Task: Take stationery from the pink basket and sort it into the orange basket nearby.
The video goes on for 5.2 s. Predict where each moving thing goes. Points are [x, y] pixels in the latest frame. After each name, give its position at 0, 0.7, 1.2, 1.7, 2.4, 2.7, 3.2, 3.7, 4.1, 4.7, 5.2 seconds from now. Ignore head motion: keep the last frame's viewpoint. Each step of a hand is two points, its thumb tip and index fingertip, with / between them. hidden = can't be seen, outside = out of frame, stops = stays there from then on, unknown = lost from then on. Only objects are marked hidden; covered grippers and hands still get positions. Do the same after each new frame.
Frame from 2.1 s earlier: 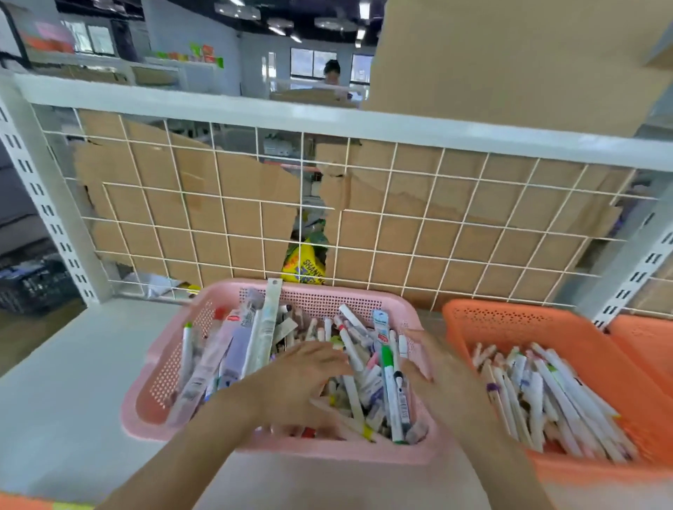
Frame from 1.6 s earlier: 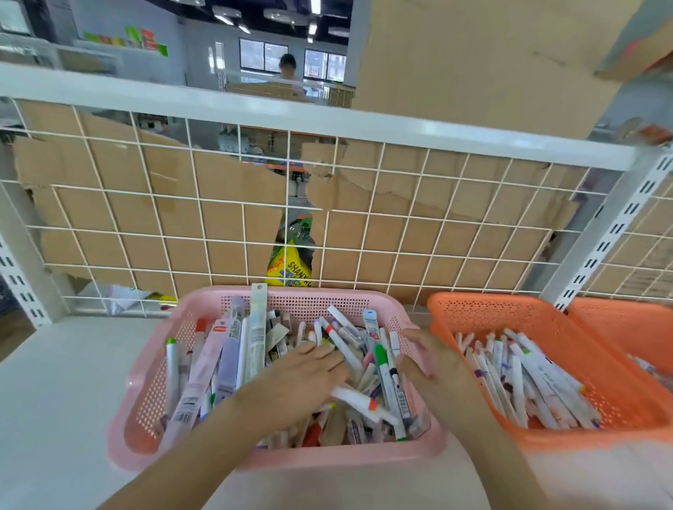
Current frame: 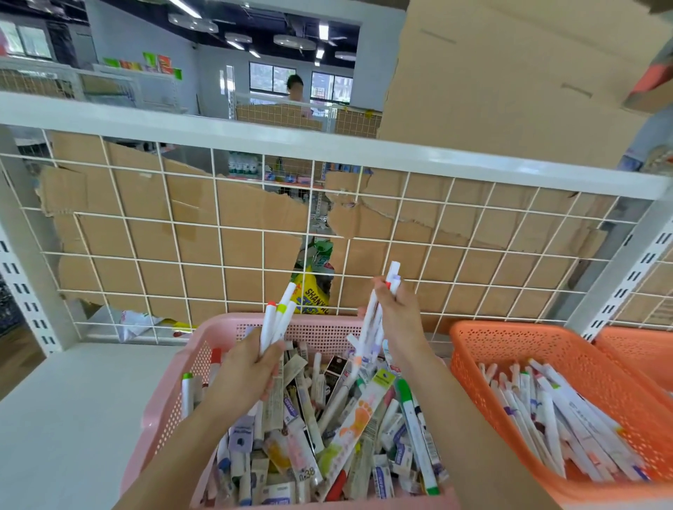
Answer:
bunch of white markers with orange and yellow bands: [273, 328] [322, 324] [507, 335] hidden hidden hidden hidden hidden hidden hidden hidden
bunch of white markers with red and purple bands: [376, 321] [589, 378] [633, 378] [619, 432] hidden hidden hidden hidden hidden hidden hidden
bunch of long pastel refill packets: [250, 389] [250, 389] [250, 389] [250, 389] [250, 389] [250, 389] [250, 369] [234, 366] [224, 365] [232, 371] [230, 372]
bunch of gray and orange-green refill packets: [355, 426] [355, 426] [355, 426] [355, 426] [355, 426] [355, 426] [355, 426] [355, 426] [347, 425] [364, 418] [365, 413]
left hand: [280, 339]/[277, 351] [332, 328]/[328, 348] [518, 348]/[518, 339] [546, 380]/[534, 336] [335, 430]/[330, 401] [274, 382]/[260, 352] [258, 363]/[241, 353] [247, 340]/[243, 347] [236, 331]/[232, 336] [243, 329]/[247, 342] [248, 328]/[245, 353]
right hand: [377, 283]/[370, 287] [567, 338]/[567, 358] [621, 342]/[610, 344] [603, 375]/[597, 338] [515, 384]/[513, 360] [430, 381]/[422, 355] [374, 371]/[370, 347] [387, 373]/[381, 364] [347, 394]/[361, 374] [355, 389]/[361, 342] [350, 401]/[357, 342]

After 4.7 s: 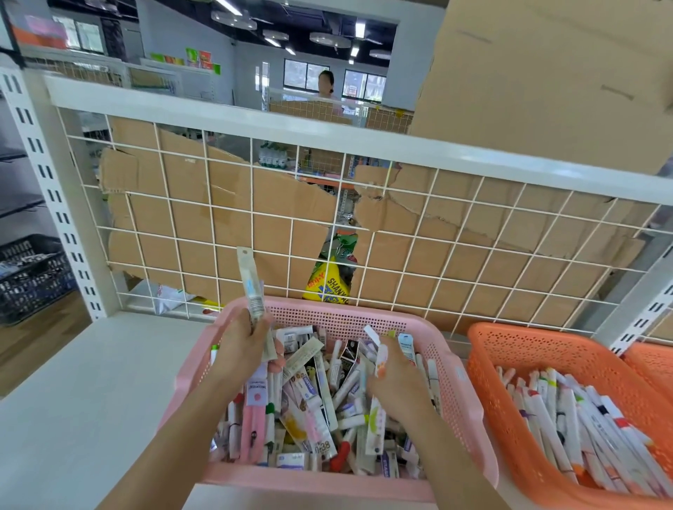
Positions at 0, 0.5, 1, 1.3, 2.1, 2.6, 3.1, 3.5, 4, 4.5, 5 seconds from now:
bunch of long pastel refill packets: [256, 347] [254, 347] [254, 331] [291, 331] outside outside outside outside outside outside outside
bunch of gray and orange-green refill packets: [376, 405] [377, 401] [441, 353] [549, 404] outside hidden outside outside outside outside outside
left hand: [268, 309]/[271, 321] [273, 308]/[269, 331] [274, 295]/[278, 311] [314, 289]/[319, 312] outside outside outside outside outside outside outside
right hand: [369, 377]/[378, 333] [364, 388]/[374, 333] [436, 329]/[438, 309] [540, 365]/[533, 352] outside unknown

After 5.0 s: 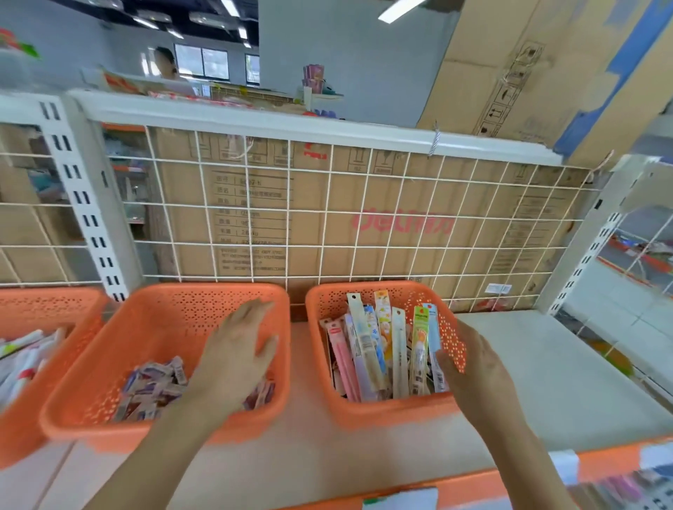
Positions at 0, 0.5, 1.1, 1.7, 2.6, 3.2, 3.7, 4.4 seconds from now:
left hand: [275, 331]/[274, 296] outside outside outside outside outside outside outside
right hand: [440, 349]/[451, 314] [313, 471]/[338, 423] outside outside outside outside outside outside

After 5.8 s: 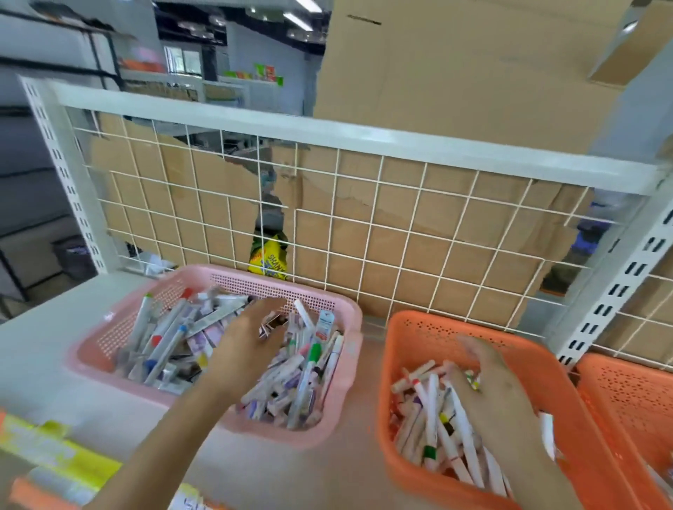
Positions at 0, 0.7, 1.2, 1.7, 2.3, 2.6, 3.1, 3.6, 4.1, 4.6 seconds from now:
bunch of lilac and yellow refill packets: [183, 345] [183, 345] [183, 345] [205, 345] [192, 270] [217, 265] [274, 314] [502, 480] outside outside
bunch of black and pink refill packets: hidden [238, 319] [256, 317] [284, 306] [341, 296] [415, 328] outside outside hidden hidden
left hand: [280, 324]/[288, 296] [198, 300]/[211, 281] [203, 307]/[218, 292] [216, 353]/[242, 329] [225, 275]/[225, 288] [245, 266]/[244, 279] [300, 304]/[300, 321] [544, 418]/[535, 448] outside outside
right hand: [445, 361]/[453, 334] [241, 322]/[262, 310] [263, 334]/[277, 324] [279, 322]/[294, 320] [333, 319]/[345, 313] [403, 355]/[409, 365] outside unknown

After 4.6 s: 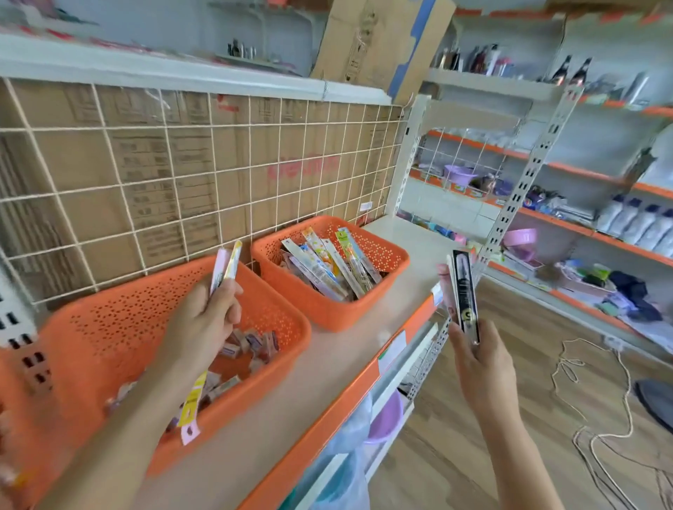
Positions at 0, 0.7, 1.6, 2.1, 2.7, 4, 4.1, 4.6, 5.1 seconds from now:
bunch of lilac and yellow refill packets: [210, 331] [302, 236] [323, 273] [323, 273] hidden hidden hidden hidden hidden
bunch of black and pink refill packets: [462, 297] [352, 207] [343, 259] [343, 259] hidden hidden hidden hidden hidden
left hand: [227, 276]/[244, 293] [294, 206]/[304, 206] [262, 287]/[243, 254] outside unknown
right hand: [453, 323]/[466, 339] [353, 224]/[359, 228] [380, 261]/[379, 245] [343, 384]/[342, 354] outside unknown

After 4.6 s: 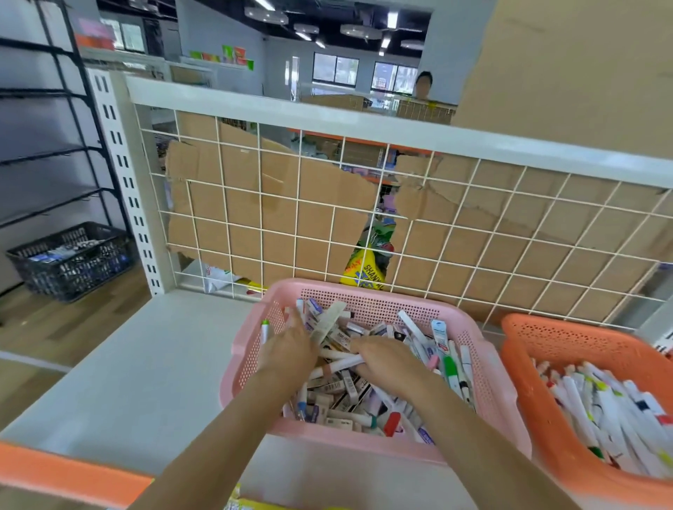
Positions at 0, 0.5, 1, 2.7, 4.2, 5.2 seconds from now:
bunch of white markers with blue and red ends: [299, 336] [302, 305] [326, 294] [629, 454] hidden hidden
bunch of white markers with tan band: [342, 364] [394, 303] [559, 328] hidden hidden hidden
bunch of white markers with lime cap: [265, 333] [265, 333] [265, 333] [265, 333] [294, 330] [332, 306]
pair of green-capped and black-tipped markers: [453, 379] [453, 379] [453, 379] [453, 379] [456, 397] [614, 373]
left hand: [312, 331]/[291, 295] [305, 319]/[298, 305] [325, 311]/[327, 301] [478, 366]/[463, 341] [305, 348]/[284, 330] [339, 283]/[335, 304]
right hand: [358, 359]/[355, 354] [391, 310]/[398, 309] [544, 340]/[542, 349] [665, 390]/[652, 368] [436, 360]/[439, 341] [595, 345]/[592, 349]

